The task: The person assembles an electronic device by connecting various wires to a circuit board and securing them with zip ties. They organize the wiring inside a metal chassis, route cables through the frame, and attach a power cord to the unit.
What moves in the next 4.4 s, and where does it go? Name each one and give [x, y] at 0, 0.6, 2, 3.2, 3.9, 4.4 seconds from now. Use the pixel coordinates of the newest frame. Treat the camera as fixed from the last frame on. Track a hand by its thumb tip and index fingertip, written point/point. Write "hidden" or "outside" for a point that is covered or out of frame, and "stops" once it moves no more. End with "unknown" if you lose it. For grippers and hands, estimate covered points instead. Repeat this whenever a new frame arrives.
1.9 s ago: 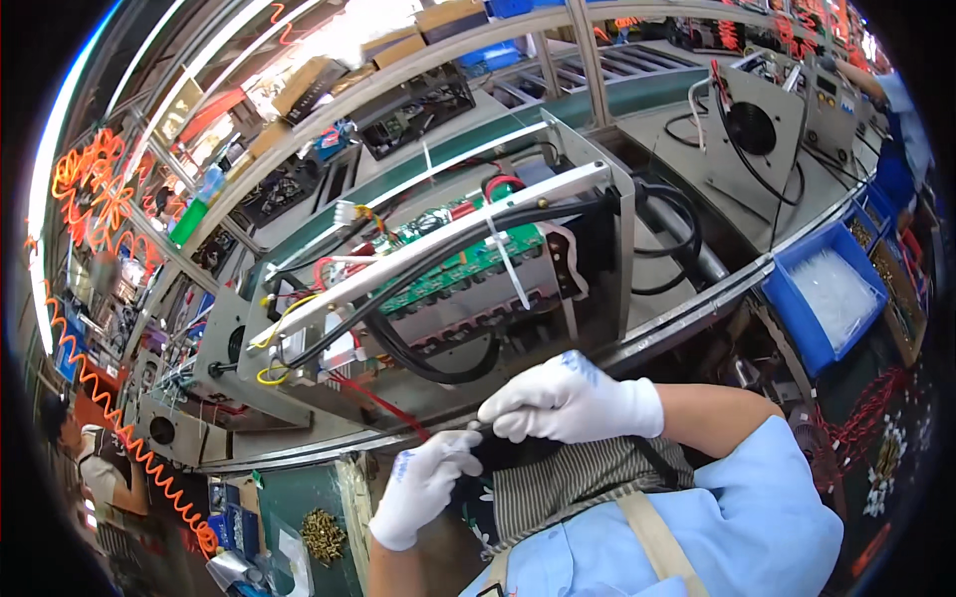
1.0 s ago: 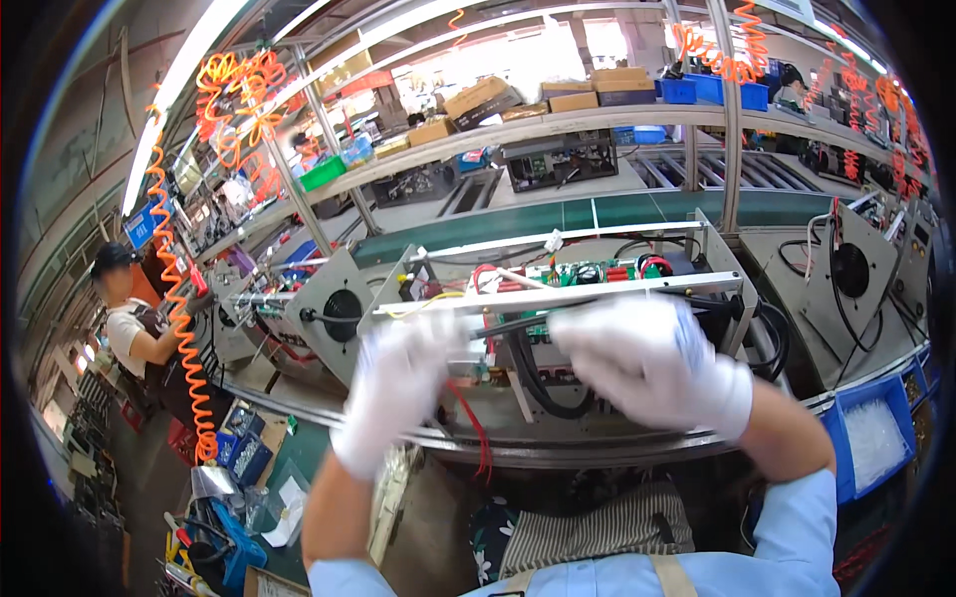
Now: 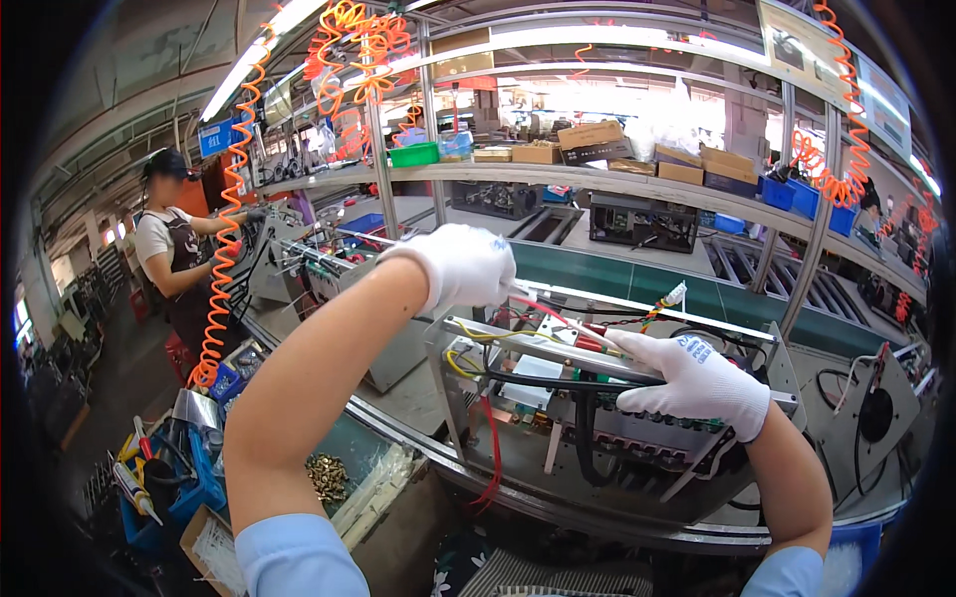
bunch of white zip ties: [500, 273] [414, 306] [558, 428] [551, 404] hidden hidden
white zip tie: [556, 315] [558, 348] hidden hidden hidden hidden
short red wire with white connector: [535, 306] [515, 319] [544, 349] stops
left hand: [495, 294]/[495, 292] [470, 312]/[467, 311] [593, 398]/[601, 401] [591, 363]/[600, 366] [606, 348]/[604, 369] [602, 379]/[602, 375]
right hand: [623, 406]/[617, 335] [616, 401]/[605, 347] [615, 389]/[595, 335] [619, 396]/[588, 360] [624, 395]/[590, 367] [624, 392]/[593, 356]

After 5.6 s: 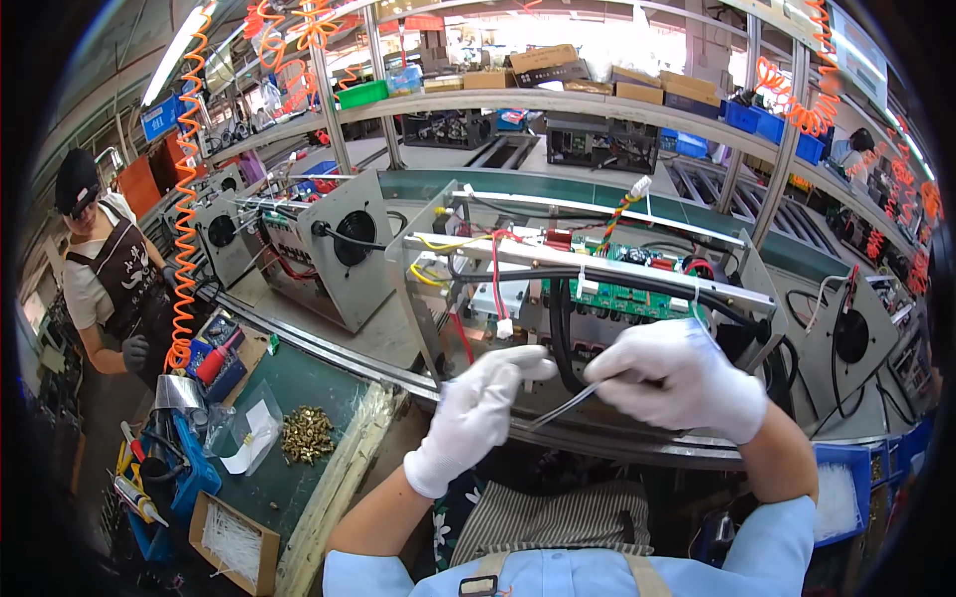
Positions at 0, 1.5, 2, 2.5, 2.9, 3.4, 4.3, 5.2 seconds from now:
bunch of white zip ties: [515, 418] [466, 312] [417, 161] [437, 186] [451, 189] [468, 193] [407, 322] [433, 280]
short red wire with white connector: [496, 276] [492, 256] [483, 216] [469, 228] [457, 221] stops
left hand: [513, 371]/[535, 358] [487, 304]/[511, 295] [426, 174]/[442, 186] [434, 199]/[443, 210] [360, 172]/[378, 172] [450, 224]/[454, 221] [369, 299]/[377, 258] [435, 276]/[447, 268]
right hand: [605, 391]/[599, 378] [523, 243]/[523, 242] [518, 232]/[514, 234] [495, 247]/[521, 254] [482, 301]/[475, 254] [491, 295]/[489, 258] [500, 291]/[499, 256] [483, 295]/[475, 236]

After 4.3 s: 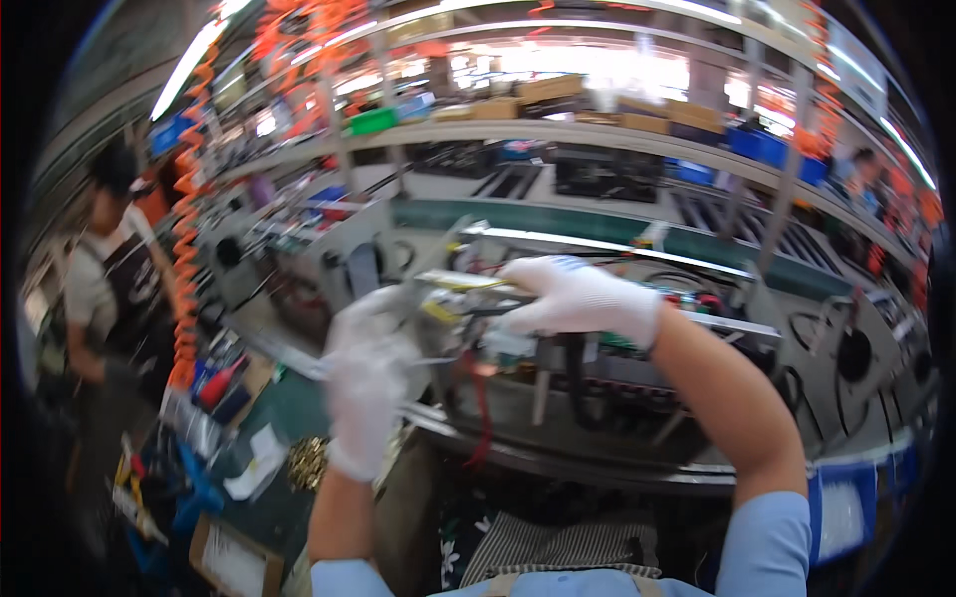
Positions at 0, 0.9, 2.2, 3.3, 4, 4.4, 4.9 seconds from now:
bunch of white zip ties: [411, 363] [436, 320] [440, 402] [460, 391] [484, 337] [478, 351] [493, 352]
left hand: [373, 340]/[379, 298] [438, 315]/[450, 306] [451, 352]/[458, 354] [435, 337]/[443, 341] [464, 303]/[460, 301] [452, 310]/[462, 311] [465, 312]/[483, 323]
right hand: [503, 329]/[500, 293] [486, 334]/[476, 273] [480, 310]/[462, 257] [482, 311]/[466, 260] [479, 311]/[483, 297] [482, 316]/[479, 288] [486, 310]/[497, 276]

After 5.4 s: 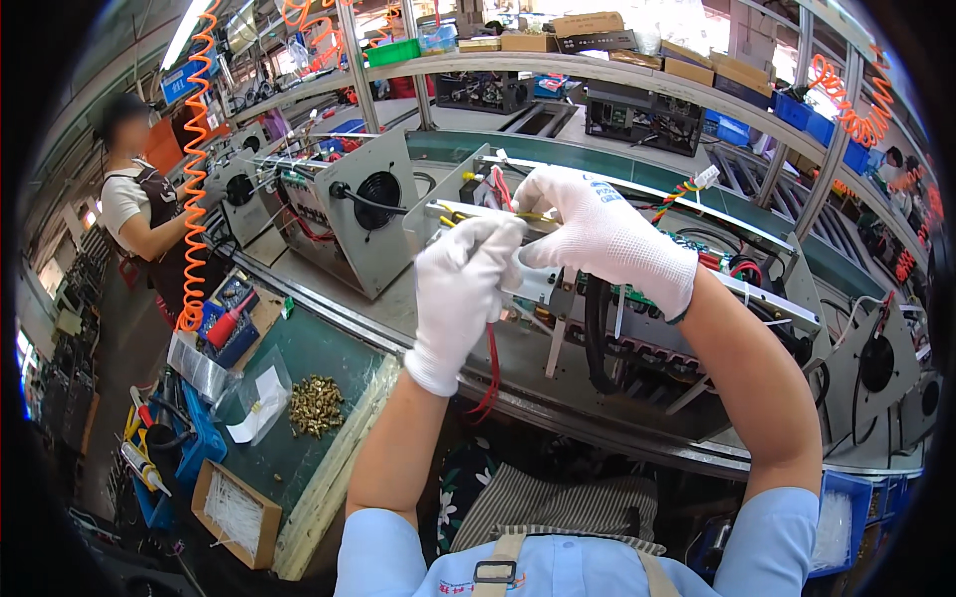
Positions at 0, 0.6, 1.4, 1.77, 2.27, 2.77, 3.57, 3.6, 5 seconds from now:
bunch of white zip ties: [511, 298] [480, 290] [485, 221] [493, 288] [468, 260] [453, 345] [464, 358] [459, 360] hidden
long red wires: [494, 366] [494, 366] [494, 366] [494, 366] [494, 366] [494, 366] [484, 345] [488, 349] [553, 372]
left hand: [503, 227]/[514, 234] [499, 227]/[504, 251] [519, 205]/[504, 225] [499, 212]/[504, 216] [491, 198]/[504, 207] [441, 284]/[465, 287] [493, 370]/[486, 355] [494, 370]/[485, 355] [628, 392]/[634, 386]
right hand: [524, 258]/[526, 214] [508, 260]/[524, 212] [526, 249]/[527, 222] [523, 249]/[526, 218] [542, 250]/[544, 221] [558, 337]/[553, 251] [604, 483]/[608, 456] [600, 484]/[607, 452] [544, 407]/[551, 386]

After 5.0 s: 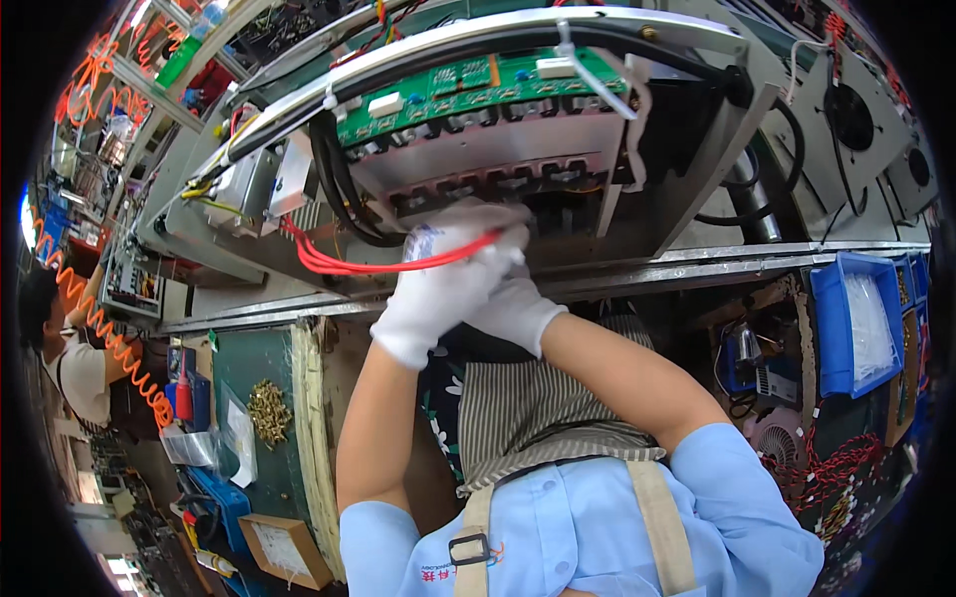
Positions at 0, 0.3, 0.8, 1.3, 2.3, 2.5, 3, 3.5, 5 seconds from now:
bunch of white zip ties: hidden [423, 241] [546, 280] [503, 255] hidden hidden hidden hidden hidden
long red wires: [381, 267] [347, 314] [411, 290] [413, 320] [409, 329] [407, 330] [404, 320] [406, 325] [412, 344]
left hand: [508, 240]/[515, 227] [457, 227]/[477, 224] [559, 292]/[565, 271] [503, 217]/[500, 203] [493, 164]/[480, 152] [488, 163]/[481, 147] [476, 163]/[481, 144] [484, 152]/[478, 129] [495, 169]/[472, 145]
right hand: [454, 294]/[452, 267] [537, 301]/[538, 257] [554, 294]/[544, 295] [564, 285]/[554, 266] [574, 285]/[555, 264] [578, 284]/[556, 262] [580, 283]/[556, 258] [579, 282]/[556, 261] [572, 283]/[557, 268]

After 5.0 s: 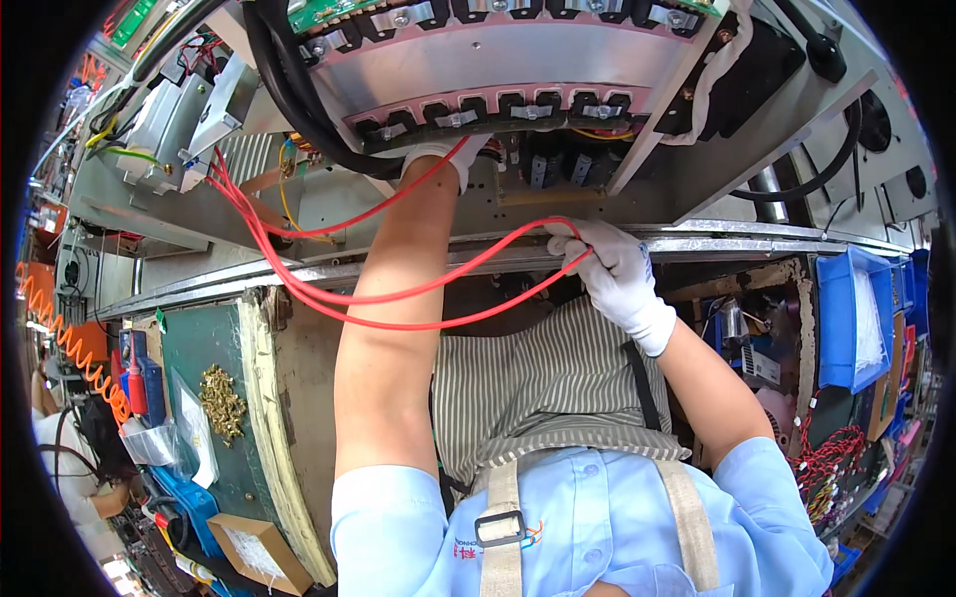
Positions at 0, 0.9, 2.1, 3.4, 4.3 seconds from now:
bunch of white zip ties: hidden [570, 187] hidden hidden [576, 245]
long red wires: [381, 301] [395, 234] [402, 232] [401, 237] [382, 230]
left hand: [492, 111]/[469, 83] [582, 247]/[577, 239] [523, 86]/[510, 70] [502, 88]/[493, 69] [580, 247]/[578, 240]
right hand: [583, 245]/[565, 225] [582, 256]/[579, 265] [590, 237]/[569, 220] [592, 251]/[565, 229] [574, 255]/[575, 254]

